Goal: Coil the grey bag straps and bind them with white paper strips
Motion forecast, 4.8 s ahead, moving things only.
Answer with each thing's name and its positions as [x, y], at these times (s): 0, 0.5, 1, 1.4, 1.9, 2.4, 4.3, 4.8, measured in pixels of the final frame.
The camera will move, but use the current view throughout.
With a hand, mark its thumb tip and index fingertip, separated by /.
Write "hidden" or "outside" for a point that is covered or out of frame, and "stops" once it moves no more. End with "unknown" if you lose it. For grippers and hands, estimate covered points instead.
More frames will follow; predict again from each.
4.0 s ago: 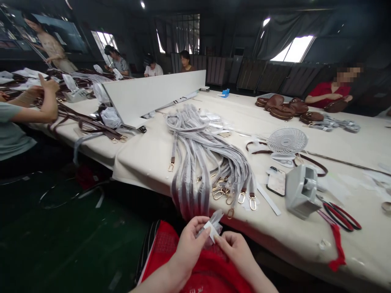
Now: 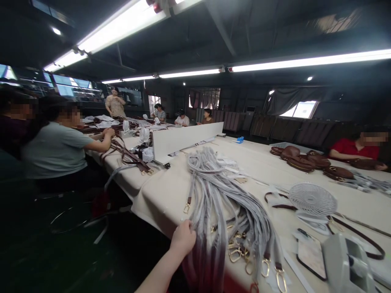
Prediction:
grey bag strap with gold clasps: [197, 224] [204, 247] outside outside outside outside [239, 285] [223, 286]

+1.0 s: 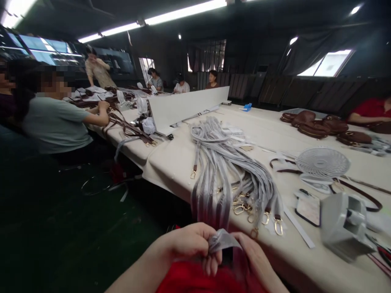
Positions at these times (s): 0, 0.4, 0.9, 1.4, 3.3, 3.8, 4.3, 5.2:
grey bag strap with gold clasps: [224, 241] [233, 249] [230, 260] [232, 260] [241, 233] [228, 234] [231, 233] [223, 228]
left hand: [205, 263]/[222, 268] [209, 270]/[204, 281] [208, 266]/[202, 282] [208, 257]/[213, 271] [231, 237]/[235, 234] [224, 221]/[230, 245] [221, 238]/[222, 238] [219, 220]/[220, 214]

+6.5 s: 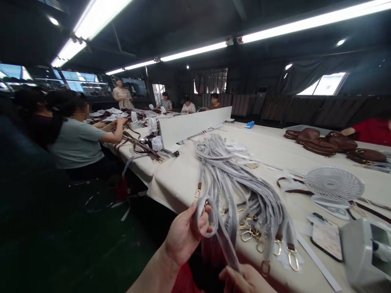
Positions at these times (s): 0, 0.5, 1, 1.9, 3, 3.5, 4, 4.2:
grey bag strap with gold clasps: [214, 224] [229, 249] [243, 261] outside outside outside outside outside
left hand: [195, 202]/[209, 208] [222, 249]/[221, 226] [236, 268]/[229, 280] [243, 269]/[246, 271] outside unknown
right hand: [225, 271]/outside outside [257, 259]/[255, 268] outside outside [285, 258]/[281, 253] [287, 261]/[282, 262] [293, 264]/[289, 265]

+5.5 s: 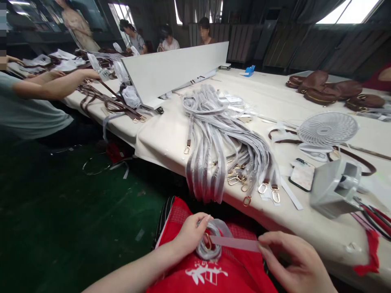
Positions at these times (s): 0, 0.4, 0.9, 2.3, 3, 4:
grey bag strap with gold clasps: [210, 243] [209, 244] [214, 249] stops
white paper strip: [235, 243] [215, 233] [218, 226] [212, 223] [214, 221] [216, 224]
left hand: [212, 217]/[213, 221] [211, 215]/[212, 225] [219, 227]/[213, 240] [215, 224]/[208, 236] [216, 224]/[220, 227] [218, 225]/[217, 235]
right hand: [262, 248]/[260, 245] [228, 238]/[221, 236] [224, 202]/[217, 205] [228, 228]/[235, 239] [222, 233]/[217, 230] [215, 218]/[211, 221]

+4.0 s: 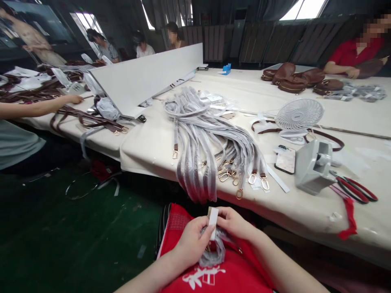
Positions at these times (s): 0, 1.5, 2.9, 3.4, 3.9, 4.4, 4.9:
grey bag strap with gold clasps: [213, 248] [216, 248] [218, 246] [210, 223] [213, 215] [208, 210] [213, 212]
white paper strip: [213, 222] [214, 225] [221, 234] [214, 214] [215, 209] [203, 204] [209, 208]
left hand: [214, 223]/[214, 234] [216, 235]/[212, 221] [218, 249]/[222, 227] [215, 205]/[218, 202] [218, 202]/[220, 194] [206, 198]/[209, 192] unknown
right hand: [210, 217]/[207, 221] [213, 231]/[218, 228] [220, 233]/[225, 235] [225, 220]/[208, 206] [225, 222]/[210, 201] [333, 178]/[331, 173] [329, 172]/[322, 174]

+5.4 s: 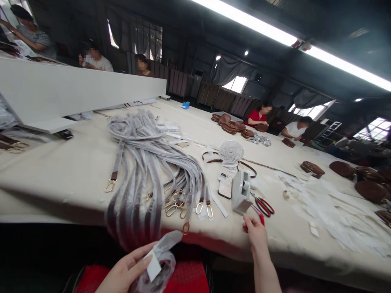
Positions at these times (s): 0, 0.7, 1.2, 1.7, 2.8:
grey bag strap with gold clasps: [156, 269] [158, 265] [159, 265] [150, 264] [156, 279]
white paper strip: [153, 265] [157, 268] [157, 267] [143, 261] [150, 276]
left hand: [155, 256]/[162, 245] [159, 260]/[161, 247] [159, 261]/[160, 249] [155, 261]/[154, 244] [145, 265]/[153, 255]
right hand: [244, 214]/[244, 222] [167, 274]/[169, 289] [160, 273]/[175, 286] [162, 289]/outside outside/[161, 253]

